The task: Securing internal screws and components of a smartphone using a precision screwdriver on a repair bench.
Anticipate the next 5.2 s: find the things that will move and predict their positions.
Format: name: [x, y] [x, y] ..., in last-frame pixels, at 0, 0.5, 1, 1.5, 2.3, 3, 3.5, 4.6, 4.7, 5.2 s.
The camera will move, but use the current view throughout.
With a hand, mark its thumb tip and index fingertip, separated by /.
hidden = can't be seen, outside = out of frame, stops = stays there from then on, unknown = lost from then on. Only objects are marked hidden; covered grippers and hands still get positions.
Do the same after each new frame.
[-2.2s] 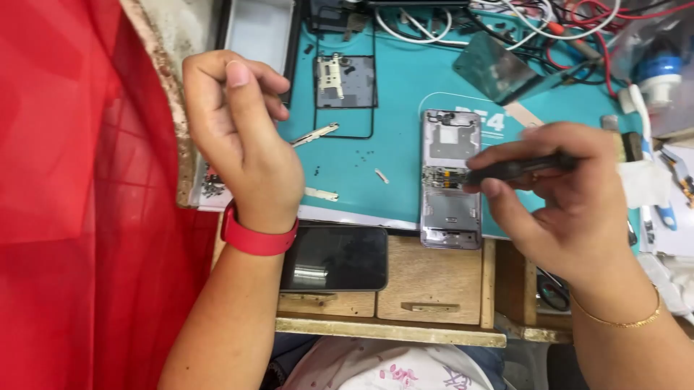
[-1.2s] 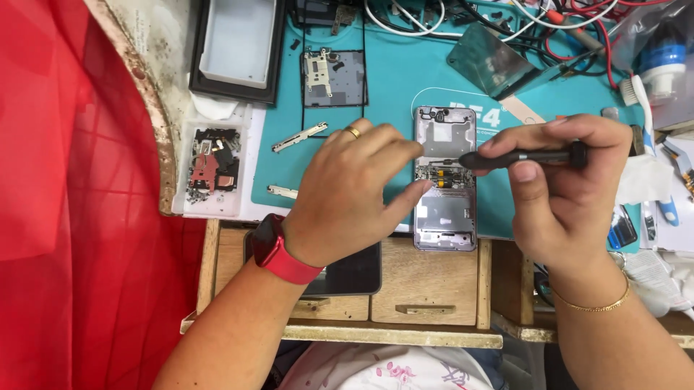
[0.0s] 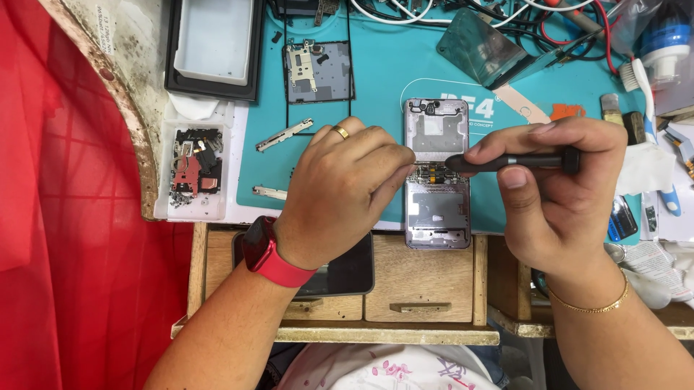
black precision screwdriver: [505, 161] [504, 160] [476, 166] [444, 146] [440, 158] [500, 157] [500, 157] [437, 172] [435, 171] [436, 161]
left hand: [412, 161]/[405, 167] [413, 160]/[404, 168] [382, 131]/[382, 134] [398, 160]/[396, 167] [405, 176]/[403, 181] [412, 172]/[398, 176] [417, 172]/[396, 178] [302, 99]/[311, 74] [288, 91]/[297, 67] [202, 65]/[175, 34]
right hand: [515, 169]/[544, 143] [511, 170]/[543, 141] [477, 172]/[498, 140] [419, 166]/[455, 121] [428, 169]/[433, 138] [477, 170]/[540, 144] [476, 169]/[539, 143] [444, 176]/[419, 164] [440, 176]/[422, 160] [433, 172]/[431, 149]

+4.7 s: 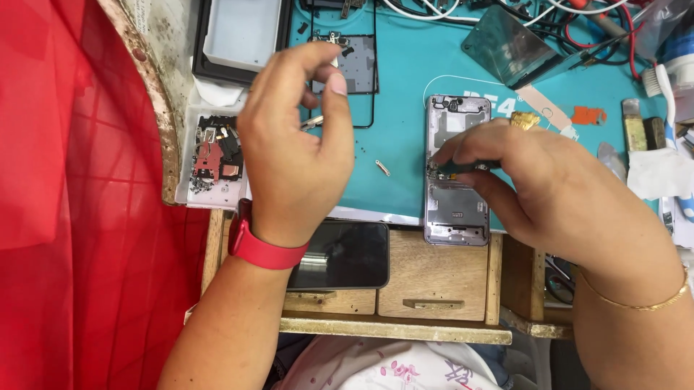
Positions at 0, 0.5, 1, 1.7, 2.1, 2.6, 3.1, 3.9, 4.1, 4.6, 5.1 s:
black precision screwdriver: [464, 167] [466, 157] [467, 163] [494, 149] [415, 148] [501, 150] [514, 162] [515, 164] [516, 163] [562, 151] [531, 163]
left hand: [328, 79]/[338, 56] [247, 49]/[224, 16] [338, 116]/[344, 99] [349, 148]/[347, 112] [320, 111]/[332, 90] [410, 169]/[400, 144] [423, 158]/[417, 166] [422, 155]/[413, 168] [424, 154]/[413, 167] [408, 140]/[405, 152] [427, 159]/[413, 177]
right hand: [469, 172]/[452, 155] [462, 168]/[462, 144] [457, 174]/[474, 150] [469, 160]/[509, 136] [422, 156]/[440, 150] [511, 155]/[542, 141] [520, 171]/[553, 157] [524, 174]/[560, 162] [524, 172]/[560, 160] [563, 161]/[598, 113] [509, 182]/[545, 137]

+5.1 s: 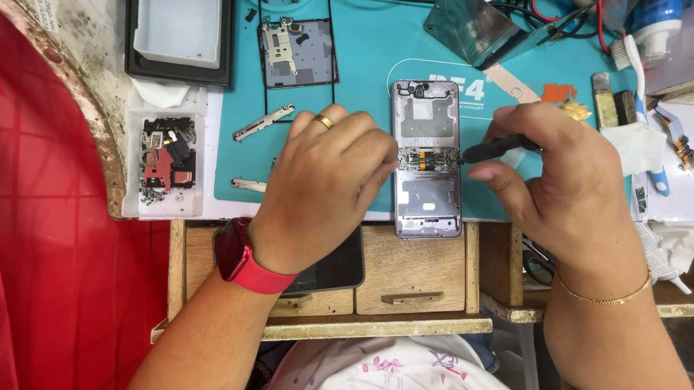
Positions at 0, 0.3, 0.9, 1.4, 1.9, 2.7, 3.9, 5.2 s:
black precision screwdriver: [497, 147] [508, 142] [499, 157] [560, 149] [524, 167] [530, 137] [510, 138] [320, 156]
left hand: [389, 150]/[375, 171] [411, 175]/[400, 176] [415, 190]/[403, 197] [433, 187]/[413, 193] [436, 189]/[413, 190] [371, 145]/[387, 126] [422, 242]/[407, 156] [123, 53]/[84, 26]
right hand: [476, 169]/[510, 119] [477, 174]/[527, 122] [492, 167]/[503, 144] [540, 160]/[608, 129] [505, 182]/[569, 152] [514, 144]/[559, 100] [489, 146]/[519, 122] [333, 164]/[343, 158]

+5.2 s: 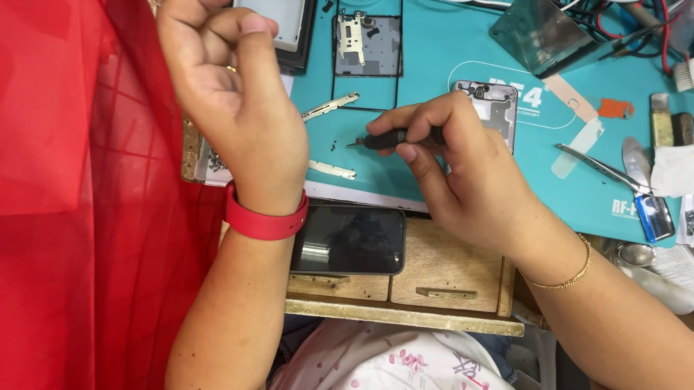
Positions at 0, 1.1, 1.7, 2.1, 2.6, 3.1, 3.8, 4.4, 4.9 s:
black precision screwdriver: [397, 138] [560, 85] [548, 90] [551, 88] [539, 91] [557, 85] [575, 78] [494, 221] [488, 89]
left hand: [246, 23]/outside [349, 106]/[342, 74] [336, 133]/[319, 91] [344, 138]/[322, 90] [336, 154]/[316, 98] [315, 132]/[299, 84] [327, 143]/[306, 87] [363, 80]/[363, 44] [376, 98]/[379, 78]
right hand: [408, 146]/[420, 141] [563, 84]/[605, 81] [552, 89]/[594, 85] [553, 88]/[590, 85] [543, 91]/[581, 87] [560, 83]/[600, 81] [577, 79]/[619, 77] [466, 250]/[493, 214] [477, 99]/[475, 91]

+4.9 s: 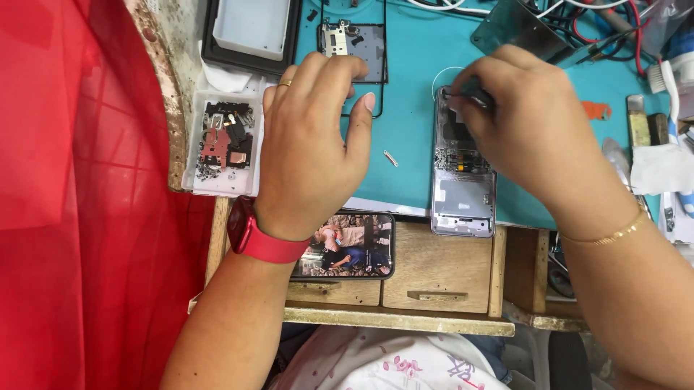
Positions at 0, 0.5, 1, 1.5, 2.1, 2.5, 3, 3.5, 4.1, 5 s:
black precision screwdriver: [473, 92] [443, 81] [532, 128] [561, 153] [622, 139] [618, 150] [578, 178] [575, 181] [570, 183] [609, 149]
left hand: [362, 103]/[365, 83] [351, 94]/[352, 70] [356, 91]/[353, 69] [356, 92]/[353, 69] [457, 160]/[454, 149] [487, 186]/[466, 172] [480, 188]/[474, 184] [479, 186]/[470, 185] [476, 181]/[466, 185] [450, 169]/[486, 153]
right hand: [462, 102]/[460, 95] [452, 95]/[467, 88] [532, 141]/[543, 134] [560, 165]/[553, 162] [621, 130]/[648, 128] [637, 147]/[669, 133] [594, 180]/[624, 165] [590, 183]/[622, 170] [581, 185]/[614, 173] [617, 142]/[652, 129]

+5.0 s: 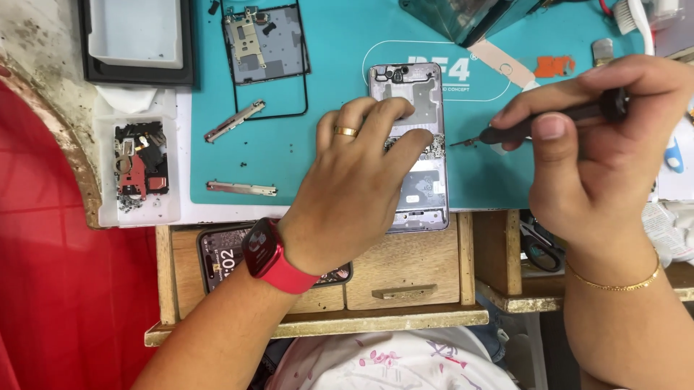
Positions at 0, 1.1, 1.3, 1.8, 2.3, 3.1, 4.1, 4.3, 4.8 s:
black precision screwdriver: [544, 125] [508, 129] [505, 132] [465, 135] [471, 129] [469, 129] [563, 82] [548, 94] [516, 120]
left hand: [387, 162]/[424, 139] [388, 158]/[424, 143] [383, 158]/[422, 143] [371, 160]/[411, 142] [371, 156]/[411, 133] [367, 157]/[406, 128] [363, 157]/[404, 131] [366, 162]/[401, 138] [423, 166]/[408, 157]
right hand: [551, 116]/[592, 94] [511, 132]/[543, 109] [508, 133]/[539, 110] [462, 151]/[463, 114] [462, 137]/[478, 108] [430, 147]/[476, 107] [516, 93]/[594, 48] [513, 103]/[569, 60] [495, 132]/[559, 99]

